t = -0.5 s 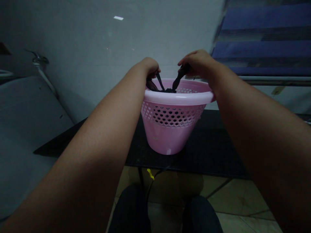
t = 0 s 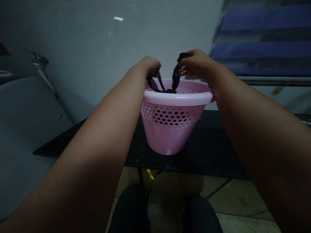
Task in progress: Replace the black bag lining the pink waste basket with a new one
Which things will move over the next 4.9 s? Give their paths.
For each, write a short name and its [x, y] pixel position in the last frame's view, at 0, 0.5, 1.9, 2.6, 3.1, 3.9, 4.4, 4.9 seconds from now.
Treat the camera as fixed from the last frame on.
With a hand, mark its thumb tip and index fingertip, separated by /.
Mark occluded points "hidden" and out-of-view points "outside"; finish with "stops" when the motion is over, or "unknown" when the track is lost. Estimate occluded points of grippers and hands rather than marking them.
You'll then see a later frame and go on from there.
right hand: [180, 66]/[177, 65] [182, 60]/[183, 61] [179, 61]/[177, 66] [179, 68]/[177, 67] [171, 65]/[173, 71] [173, 71]/[174, 71] [172, 72]/[173, 70] [172, 75]/[169, 71]

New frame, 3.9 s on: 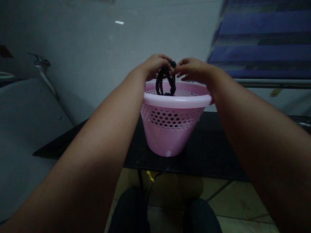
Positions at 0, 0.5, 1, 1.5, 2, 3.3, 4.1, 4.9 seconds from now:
left hand: [169, 68]/[175, 62] [173, 69]/[176, 64] [176, 68]/[179, 64] unknown
right hand: [172, 74]/[173, 74] [172, 75]/[172, 73] [171, 78]/[169, 73] [172, 79]/[166, 70] [172, 77]/[167, 72] [173, 76]/[174, 76] [172, 73]/[174, 75] [174, 73]/[172, 74]

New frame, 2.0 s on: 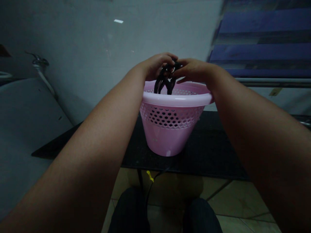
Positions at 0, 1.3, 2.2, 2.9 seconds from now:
left hand: [175, 67]/[182, 57] [166, 73]/[171, 68] [164, 72]/[168, 69] [168, 73]/[170, 71]
right hand: [171, 76]/[166, 71] [172, 74]/[174, 75] [172, 71]/[174, 73] [173, 72]/[171, 73]

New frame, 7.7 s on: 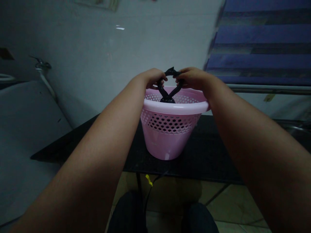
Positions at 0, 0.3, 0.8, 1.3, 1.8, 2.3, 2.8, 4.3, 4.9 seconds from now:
black plastic bag: [168, 101] [168, 102] [171, 102] [171, 101] [170, 101] [170, 99] [170, 99] [170, 94] [170, 90]
left hand: [166, 80]/[166, 79] [166, 78]/[167, 77] [166, 75]/[168, 75] [166, 77]/[168, 75] [167, 72]/[169, 74] [167, 73]/[170, 75] [166, 63]/[164, 67] [158, 60]/[159, 53] [157, 54]/[159, 44]
right hand: [175, 79]/[173, 78] [176, 78]/[172, 75] [176, 78]/[172, 76] [176, 77]/[174, 76] [180, 78]/[180, 76] [183, 74]/[179, 71] [184, 73]/[181, 67] [185, 61]/[184, 55] [189, 51]/[187, 43]

